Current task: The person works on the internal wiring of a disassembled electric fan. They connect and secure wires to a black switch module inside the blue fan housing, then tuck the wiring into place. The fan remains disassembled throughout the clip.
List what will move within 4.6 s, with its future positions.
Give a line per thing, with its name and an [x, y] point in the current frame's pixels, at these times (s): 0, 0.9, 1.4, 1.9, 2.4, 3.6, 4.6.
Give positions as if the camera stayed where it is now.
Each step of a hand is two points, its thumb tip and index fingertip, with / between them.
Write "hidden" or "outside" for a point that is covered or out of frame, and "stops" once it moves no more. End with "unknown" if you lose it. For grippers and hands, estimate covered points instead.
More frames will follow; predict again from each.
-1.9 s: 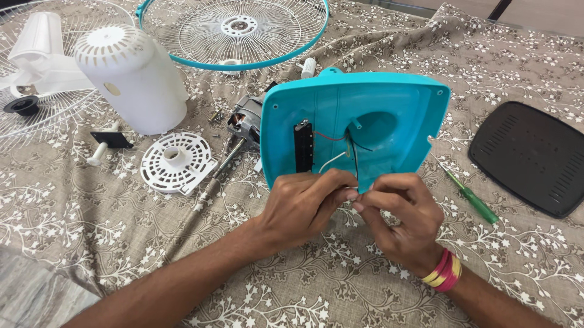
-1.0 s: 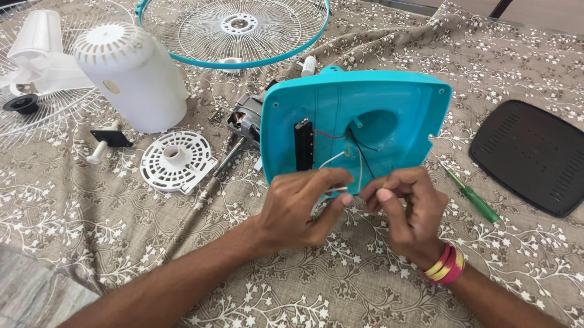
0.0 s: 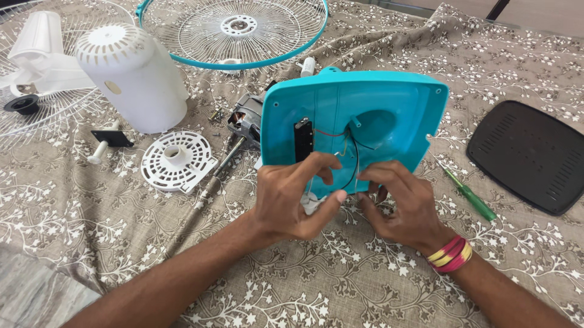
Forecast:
white capacitor with leads: [310, 203] [301, 211] stops
black wire: [356, 164] [360, 149] [355, 145] [353, 151] [355, 151] [356, 156] [350, 148]
left hand: [339, 191]/[335, 170] [305, 132]/[303, 133] [336, 167]/[343, 152] [335, 168]/[329, 169] [336, 160]/[323, 182] [333, 182]/[329, 187] [325, 167]/[338, 159]
right hand: [361, 195]/[364, 177] [367, 165]/[370, 162] [358, 168]/[357, 160] [350, 175]/[350, 169] [351, 178]/[352, 170] [350, 191]/[350, 184] [357, 170]/[352, 168]

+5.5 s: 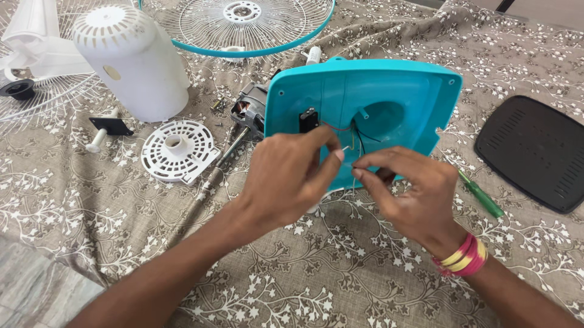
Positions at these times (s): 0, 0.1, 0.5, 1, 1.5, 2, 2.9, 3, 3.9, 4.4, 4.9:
black wire: [361, 145] [361, 142] [360, 141] [365, 144] [326, 129] [329, 128] [324, 132] [326, 130] [323, 127] stops
left hand: [331, 156]/[330, 155] [338, 159]/[340, 152] [331, 165]/[342, 161] [342, 161]/[333, 184] [293, 114]/[289, 120] [323, 134]/[317, 126] [323, 132]/[306, 147] [321, 134]/[301, 148] [306, 130]/[294, 111] [306, 136]/[297, 107] [308, 133]/[297, 113]
right hand: [361, 169]/[359, 163] [361, 166]/[361, 160] [361, 166]/[360, 160] [355, 169]/[359, 166] [336, 130]/[330, 126] [342, 129]/[337, 125] [328, 136]/[328, 122] [333, 133]/[331, 124] [334, 129]/[327, 125] [329, 136]/[322, 137] [332, 134]/[323, 133]

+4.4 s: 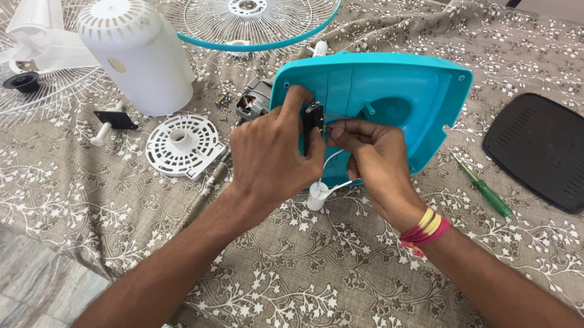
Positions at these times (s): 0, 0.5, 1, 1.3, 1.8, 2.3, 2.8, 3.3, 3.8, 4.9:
black wire: [328, 128] [328, 126] [330, 125] [329, 125] [332, 129] [340, 128] [334, 125] stops
right hand: [336, 133]/[330, 134] [339, 130]/[330, 130] [341, 127]/[334, 131] [345, 130]/[333, 130] [340, 133]/[340, 127] [349, 124]/[341, 130] [343, 121]/[336, 128] [342, 120]/[337, 128] [341, 122]/[336, 128] [339, 123]/[330, 123]

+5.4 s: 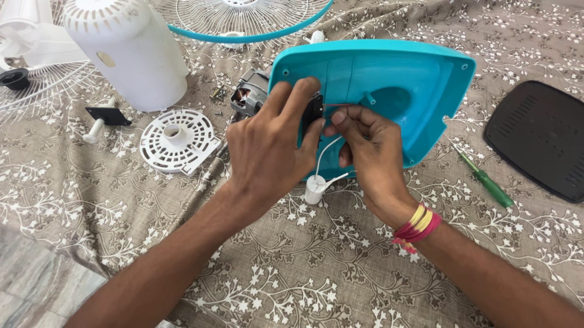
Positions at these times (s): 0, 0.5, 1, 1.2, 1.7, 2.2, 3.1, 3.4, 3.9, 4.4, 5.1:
black wire: [328, 118] [328, 117] [327, 122] [327, 124] [325, 129] [329, 128] [330, 125] [329, 125] [330, 124] stops
left hand: [321, 122]/[313, 86] [315, 120]/[319, 120] [345, 137]/[324, 118] [328, 122]/[327, 115] [322, 111]/[320, 113] [312, 127]/[318, 119] [317, 132]/[323, 116] [325, 130]/[318, 121] [321, 120]/[323, 105] [323, 118]/[322, 108] [326, 119]/[324, 114]
right hand: [337, 115]/[327, 116] [338, 113]/[326, 119] [343, 115]/[328, 125] [342, 118]/[327, 127] [332, 128]/[326, 131] [334, 126]/[330, 130] [336, 123]/[332, 130] [333, 123]/[331, 129] [336, 122]/[332, 129] [339, 120]/[335, 126] [339, 118]/[338, 125]

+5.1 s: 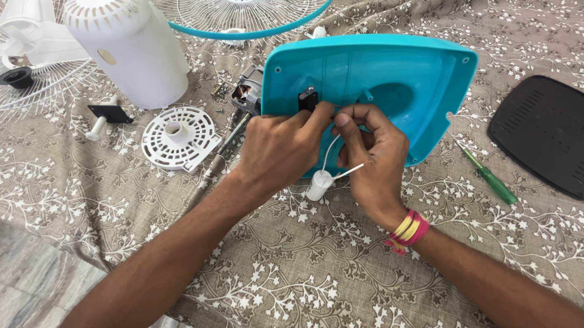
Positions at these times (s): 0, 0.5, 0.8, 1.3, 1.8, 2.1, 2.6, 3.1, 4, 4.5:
left hand: [325, 116]/[323, 111] [327, 115]/[323, 108] [321, 115]/[323, 107] [320, 116]/[321, 111] [321, 118]/[319, 119] [320, 117]/[320, 116] [321, 120]/[323, 101] [311, 113]/[321, 102] [324, 122]/[327, 109] [316, 128]/[331, 107]
right hand: [338, 114]/[337, 122] [338, 116]/[336, 121] [338, 116]/[336, 121] [338, 114]/[336, 120] [339, 113]/[338, 118] [339, 113]/[337, 118] [338, 114]/[336, 120] [342, 112]/[338, 118] [340, 114]/[338, 120] [350, 108]/[343, 117]

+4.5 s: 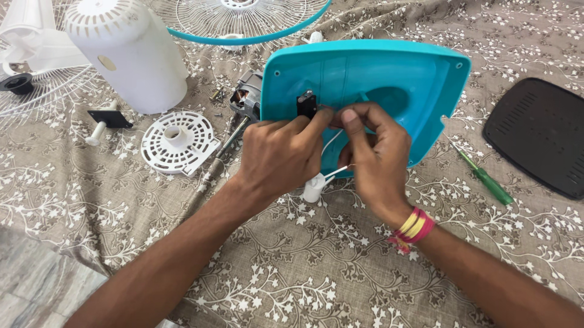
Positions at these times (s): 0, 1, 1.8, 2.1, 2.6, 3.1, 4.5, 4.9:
white capacitor with leads: [314, 189] [314, 189] [314, 189] [318, 184] [313, 192] [312, 181] [327, 200] [326, 199]
left hand: [312, 130]/[327, 110] [287, 112]/[304, 104] [300, 124]/[315, 119] [313, 166]/[315, 158] [328, 182]/[327, 172] [333, 176]/[337, 172] [358, 143]/[361, 130] [359, 143]/[360, 132]
right hand: [345, 110]/[338, 120] [391, 141]/[392, 113] [365, 175]/[353, 165] [377, 169]/[374, 162] [423, 121]/[428, 109] [391, 138]/[393, 118] [373, 142]/[381, 135] [369, 141]/[380, 118]

